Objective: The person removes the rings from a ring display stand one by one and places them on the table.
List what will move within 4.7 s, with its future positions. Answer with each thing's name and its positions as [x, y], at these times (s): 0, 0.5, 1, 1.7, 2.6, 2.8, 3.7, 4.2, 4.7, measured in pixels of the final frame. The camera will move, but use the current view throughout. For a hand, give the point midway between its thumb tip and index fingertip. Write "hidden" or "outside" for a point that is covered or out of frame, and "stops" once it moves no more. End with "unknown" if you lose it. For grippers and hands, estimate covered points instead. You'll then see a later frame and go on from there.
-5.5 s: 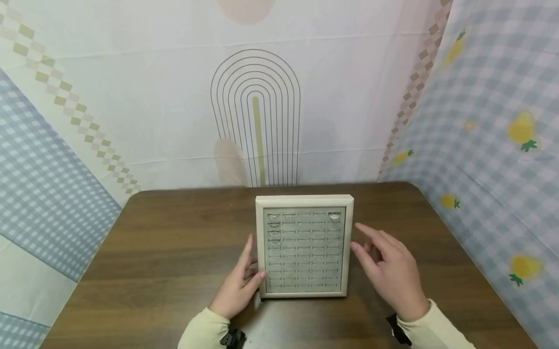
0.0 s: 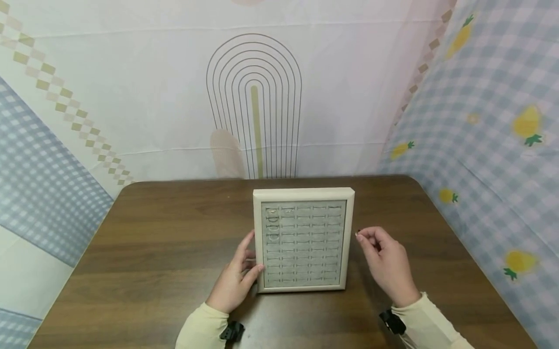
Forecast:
dark metal ring: [357, 233] [358, 242] [357, 248] [357, 260] [358, 260] [358, 260] [357, 259] [357, 259] hidden
right hand: [361, 236] [361, 243] [360, 247] [359, 258] [359, 261] [360, 261] [359, 252] [349, 241] [319, 229]

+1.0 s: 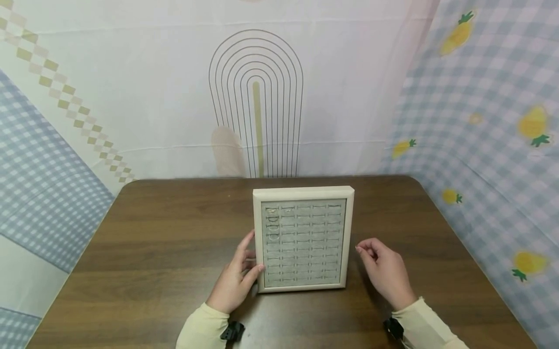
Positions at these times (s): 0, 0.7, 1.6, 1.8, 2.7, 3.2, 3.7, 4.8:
dark metal ring: [357, 248] [357, 260] stops
right hand: [360, 247] [359, 258] [359, 261] [360, 261] [359, 251] [349, 241] [319, 229] [283, 210]

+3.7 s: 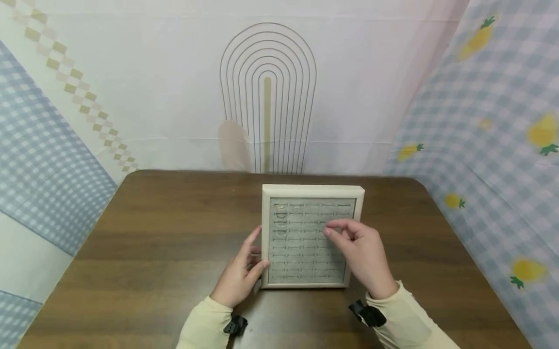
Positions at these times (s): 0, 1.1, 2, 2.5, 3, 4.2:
silver ring: [296, 207] [295, 208] [298, 211] [309, 215] [335, 223] [363, 246]
right hand: [327, 228] [292, 208] [296, 217] [307, 222] [333, 229] [361, 251]

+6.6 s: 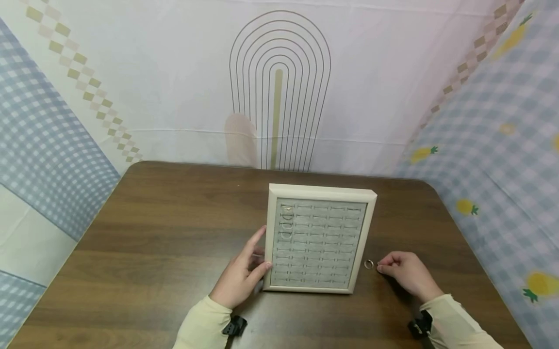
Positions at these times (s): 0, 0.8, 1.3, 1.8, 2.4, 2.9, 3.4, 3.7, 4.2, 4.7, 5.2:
silver ring: [286, 235] [286, 235] [286, 235] [286, 235] [286, 235] [286, 235] [286, 235] [286, 238] [286, 238] [287, 242] [300, 249]
right hand: [380, 267] [380, 266] [381, 257] [366, 249] [319, 246] [299, 245] [289, 242] [285, 242] [285, 243] [287, 247] [299, 256]

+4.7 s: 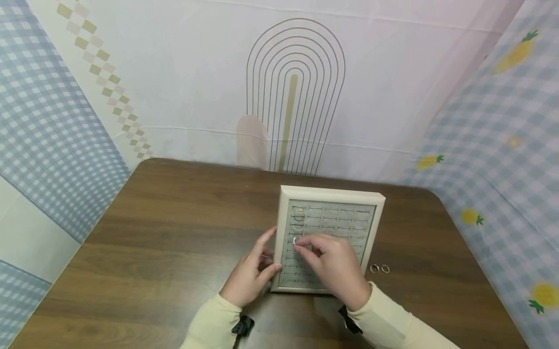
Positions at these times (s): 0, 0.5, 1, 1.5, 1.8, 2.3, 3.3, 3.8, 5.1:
silver ring: [297, 241] [310, 249] [323, 252] [344, 255] [353, 258] [368, 264] [396, 263] [401, 265] [398, 269]
right hand: [297, 247] [309, 255] [322, 259] [342, 262] [351, 265] [366, 268] [395, 265] [400, 269] [396, 270]

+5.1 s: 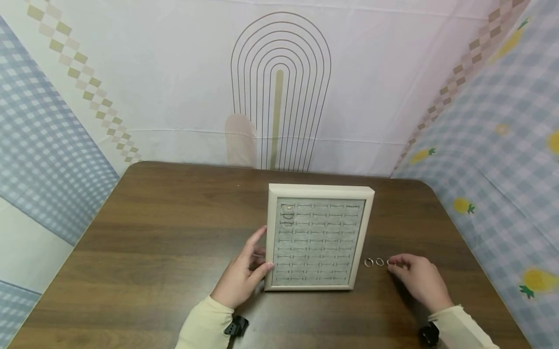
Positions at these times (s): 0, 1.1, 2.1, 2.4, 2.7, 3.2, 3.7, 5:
thin silver ring: [286, 225] [286, 225] [286, 225] [285, 226] [286, 227] [288, 229] [302, 235] [361, 248]
right hand: [389, 263] [365, 246] [293, 231] [287, 230] [286, 231] [288, 234] [302, 241] [359, 256]

